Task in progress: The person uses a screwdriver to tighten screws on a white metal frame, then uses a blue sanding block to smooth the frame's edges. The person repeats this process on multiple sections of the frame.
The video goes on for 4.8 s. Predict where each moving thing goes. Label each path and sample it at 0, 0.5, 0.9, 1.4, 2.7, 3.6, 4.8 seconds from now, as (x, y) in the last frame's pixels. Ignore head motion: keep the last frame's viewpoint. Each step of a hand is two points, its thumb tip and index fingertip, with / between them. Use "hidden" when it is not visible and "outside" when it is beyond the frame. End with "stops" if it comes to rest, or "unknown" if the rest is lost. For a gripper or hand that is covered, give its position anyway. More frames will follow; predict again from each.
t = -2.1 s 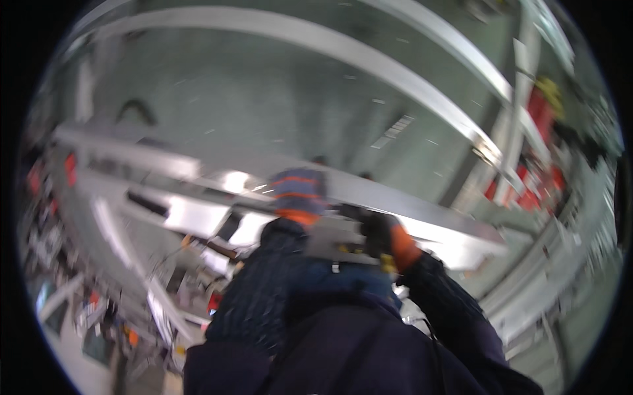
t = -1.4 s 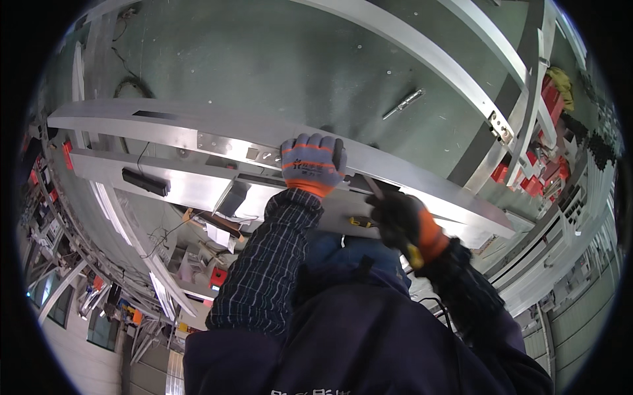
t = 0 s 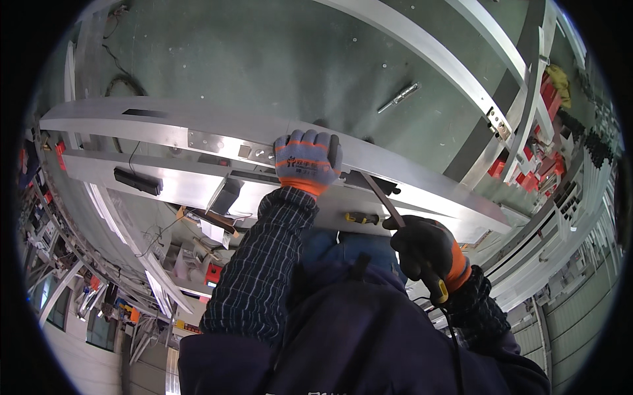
flat metal file with yellow-black handle: (402, 226) (393, 210) (390, 207) (404, 215) (382, 243) (384, 267) (435, 268)
left hand: (334, 144)/(322, 146) (335, 144)/(322, 144) (335, 142)/(322, 142) (332, 142)/(321, 143) (320, 140)/(318, 139) (340, 160)/(336, 127) (360, 215)/(361, 189)
right hand: (403, 228)/(387, 227) (387, 209)/(375, 208) (390, 206)/(376, 208) (401, 216)/(392, 219) (403, 276)/(385, 264) (399, 286)/(386, 272) (438, 293)/(428, 278)

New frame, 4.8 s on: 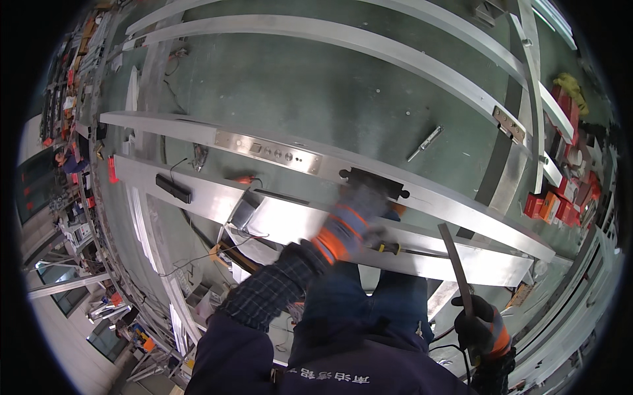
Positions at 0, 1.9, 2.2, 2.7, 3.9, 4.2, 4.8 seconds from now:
flat metal file with yellow-black handle: (464, 288) (424, 218) (425, 219) (401, 208) (371, 199) (386, 202) (397, 212)
left hand: (374, 231)/(374, 202) (343, 153)/(334, 154) (343, 155)/(334, 155) (345, 155)/(335, 155) (348, 155)/(337, 153) (346, 157)/(336, 155) (343, 156)/(333, 157)
right hand: (468, 316)/(457, 305) (419, 217)/(408, 223) (421, 222)/(407, 223) (394, 202)/(382, 206) (370, 188)/(360, 194) (380, 208)/(369, 212) (390, 199)/(380, 208)

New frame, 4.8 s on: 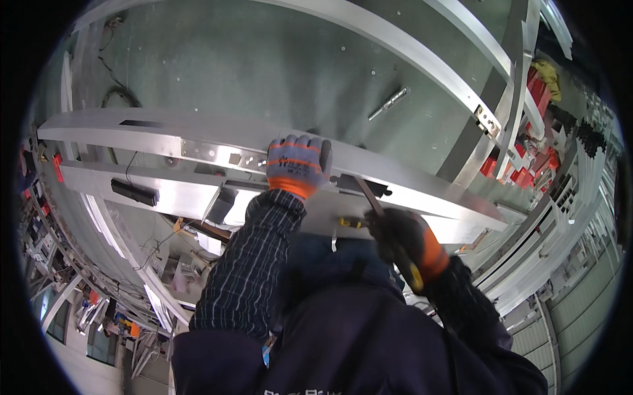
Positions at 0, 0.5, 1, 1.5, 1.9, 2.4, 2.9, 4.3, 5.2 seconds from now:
flat metal file with yellow-black handle: (386, 223) (402, 226) (394, 213) (400, 218) (399, 217) (413, 229) (401, 220) (378, 223) (397, 221)
right hand: (381, 213)/(368, 215) (401, 225)/(386, 229) (390, 213)/(384, 218) (398, 219)/(389, 217) (396, 218)/(386, 219) (409, 230)/(400, 236) (400, 221)/(386, 221) (375, 211)/(359, 214) (391, 221)/(380, 225)

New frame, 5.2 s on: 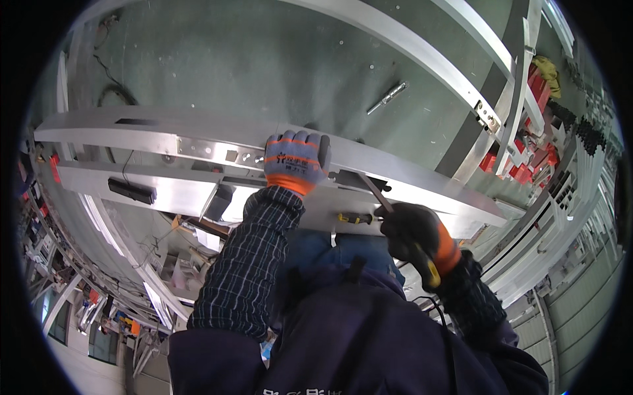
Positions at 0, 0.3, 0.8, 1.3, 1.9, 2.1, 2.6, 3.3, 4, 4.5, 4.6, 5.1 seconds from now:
flat metal file with yellow-black handle: (396, 217) (404, 227) (406, 217) (389, 205) (461, 233) (426, 231) (451, 220) (455, 201) (446, 250) stops
black wired lock module with blue faceplate: (219, 201) (219, 201) (219, 201) (219, 201) (219, 201) (219, 201) (219, 201) (217, 208) (322, 289) (411, 295) (437, 282) (473, 250)
left hand: (322, 150)/(310, 149) (320, 148)/(308, 148) (321, 145)/(311, 144) (321, 147)/(310, 146) (318, 140)/(307, 140) (318, 138)/(306, 139) (310, 138)/(305, 132) (240, 218)/(204, 214) (309, 278)/(312, 266) (364, 268)/(362, 254) (360, 253)/(357, 238) (324, 190)/(331, 183)
right hand: (389, 217)/(379, 222) (402, 223)/(391, 230) (401, 214)/(388, 216) (389, 197)/(377, 199) (458, 258)/(451, 240) (420, 253)/(418, 236) (439, 233)/(445, 224) (447, 211)/(459, 206) (333, 293)/(333, 254) (413, 329)/(415, 299) (432, 330)/(435, 299) (474, 300)/(468, 270)

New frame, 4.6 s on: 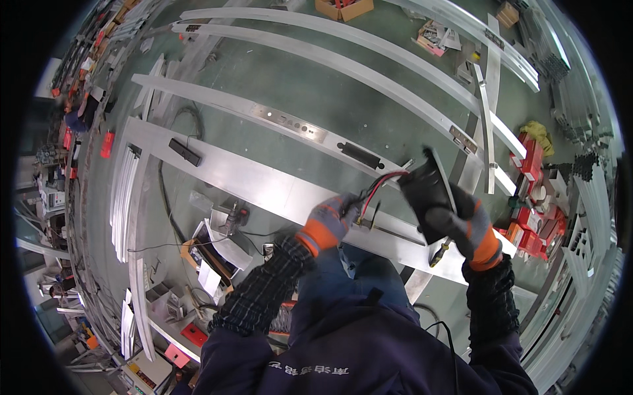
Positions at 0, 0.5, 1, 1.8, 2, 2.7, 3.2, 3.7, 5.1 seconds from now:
black wired lock module with blue faceplate: (428, 196) (451, 162) (436, 160) (434, 165) (437, 168) (437, 180) (405, 164) (387, 158) (360, 159)
left hand: (358, 210)/(356, 200) (334, 141)/(339, 144) (337, 130)/(340, 134) (340, 134)/(341, 137) (340, 142)/(341, 143) (357, 163)/(362, 155) (344, 162)/(351, 137) (354, 166)/(347, 140) (340, 177)/(325, 154)
right hand: (433, 215)/(426, 188) (460, 168)/(446, 161) (441, 159)/(432, 160) (441, 163)/(430, 165) (444, 164)/(432, 167) (440, 179)/(434, 176) (405, 169)/(404, 166) (391, 171)/(402, 158) (374, 173)/(373, 150)

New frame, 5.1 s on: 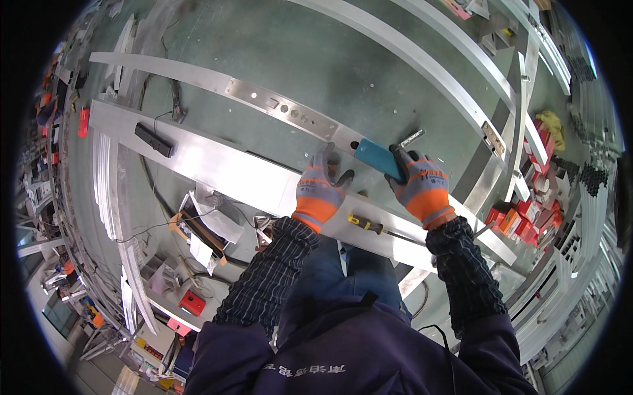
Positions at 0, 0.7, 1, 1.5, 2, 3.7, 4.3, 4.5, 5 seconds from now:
black wired lock module with blue faceplate: (379, 160) (376, 159) (374, 166) (372, 167) (369, 171) (389, 148) (392, 142) (396, 144) (398, 144)
left hand: (349, 178)/(331, 145) (359, 163)/(349, 126) (349, 163)/(352, 136) (344, 168)/(352, 142) (345, 174)/(349, 138) (315, 135)/(311, 117) (287, 177)/(276, 165) (289, 179)/(277, 167) (288, 174)/(274, 164)
right hand: (393, 179)/(395, 148) (381, 183)/(405, 141) (395, 190)/(408, 161) (394, 191)/(403, 174) (392, 197)/(403, 181) (412, 160)/(405, 147) (397, 148)/(391, 135) (397, 149)/(395, 135) (395, 150)/(398, 131)

